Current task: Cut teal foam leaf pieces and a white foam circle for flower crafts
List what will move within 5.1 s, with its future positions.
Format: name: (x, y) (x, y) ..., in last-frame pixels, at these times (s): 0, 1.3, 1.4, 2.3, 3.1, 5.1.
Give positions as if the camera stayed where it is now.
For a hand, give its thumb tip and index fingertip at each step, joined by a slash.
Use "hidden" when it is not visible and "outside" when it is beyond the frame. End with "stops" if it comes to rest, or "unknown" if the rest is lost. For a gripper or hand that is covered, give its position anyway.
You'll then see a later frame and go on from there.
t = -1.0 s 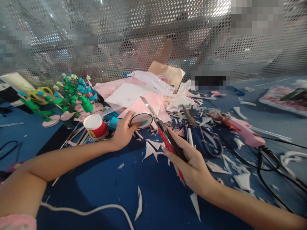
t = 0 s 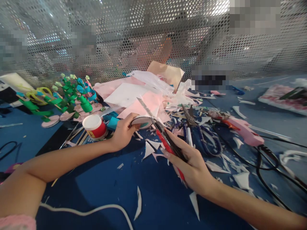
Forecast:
red and black utility knife: (163, 136) (168, 132) (173, 130) (173, 129) (169, 136) hidden
white foam circle with black rim: (142, 122) (140, 120) (141, 121) (140, 118) (139, 116) (141, 121)
left hand: (141, 124)/(142, 120) (143, 122)/(137, 114) (144, 122)/(136, 112) (142, 119)/(134, 109) (138, 116)/(133, 106) (141, 124)/(141, 120)
right hand: (164, 150)/(161, 128) (168, 145)/(170, 124) (170, 140)/(173, 123) (170, 137)/(170, 125) (165, 142)/(165, 127) unknown

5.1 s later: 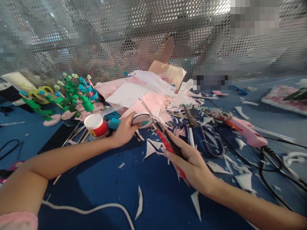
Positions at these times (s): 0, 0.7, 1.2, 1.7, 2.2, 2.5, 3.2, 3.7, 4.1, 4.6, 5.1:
left hand: (142, 123)/(143, 119) (142, 122)/(141, 118) (144, 125)/(142, 125) (141, 127)/(140, 128) (140, 121)/(139, 117) (140, 122)/(141, 117) (143, 125)/(140, 126) (141, 125)/(139, 126) (141, 122)/(140, 117) (142, 124)/(140, 125) (138, 122)/(138, 120)

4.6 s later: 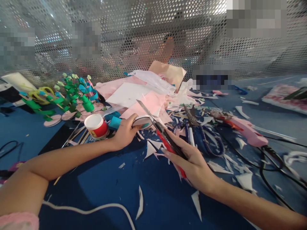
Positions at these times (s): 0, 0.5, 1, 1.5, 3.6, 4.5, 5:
red and black utility knife: (163, 135) (161, 134) (158, 135) hidden (171, 131) (176, 130) (176, 126)
white foam circle with black rim: (142, 122) (139, 120) (143, 125) (141, 119) (142, 120) (148, 115) (147, 115)
left hand: (142, 124)/(140, 125) (139, 122)/(138, 120) (141, 127)/(140, 128) (142, 121)/(138, 117) (144, 122)/(141, 114) (149, 128)/(142, 103) (143, 119)/(136, 110)

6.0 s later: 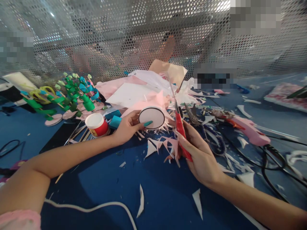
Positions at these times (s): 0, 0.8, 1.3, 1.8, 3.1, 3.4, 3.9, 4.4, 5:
red and black utility knife: (180, 124) (171, 129) (170, 128) (170, 128) (169, 129) (168, 128) (168, 128) (168, 129) (166, 129)
white foam circle with black rim: (152, 118) (146, 114) (146, 114) (147, 115) (145, 115) stops
left hand: (149, 124)/(145, 113) (145, 121)/(142, 112) (145, 121)/(142, 113) (146, 122)/(144, 114) (143, 120)/(143, 113) stops
right hand: (177, 133)/(177, 117) (169, 143)/(171, 121) (170, 146)/(172, 121) (171, 144)/(172, 121) (170, 144)/(168, 122) (170, 144)/(167, 123) (170, 144)/(168, 122) (170, 144)/(167, 123) (169, 145)/(166, 124)

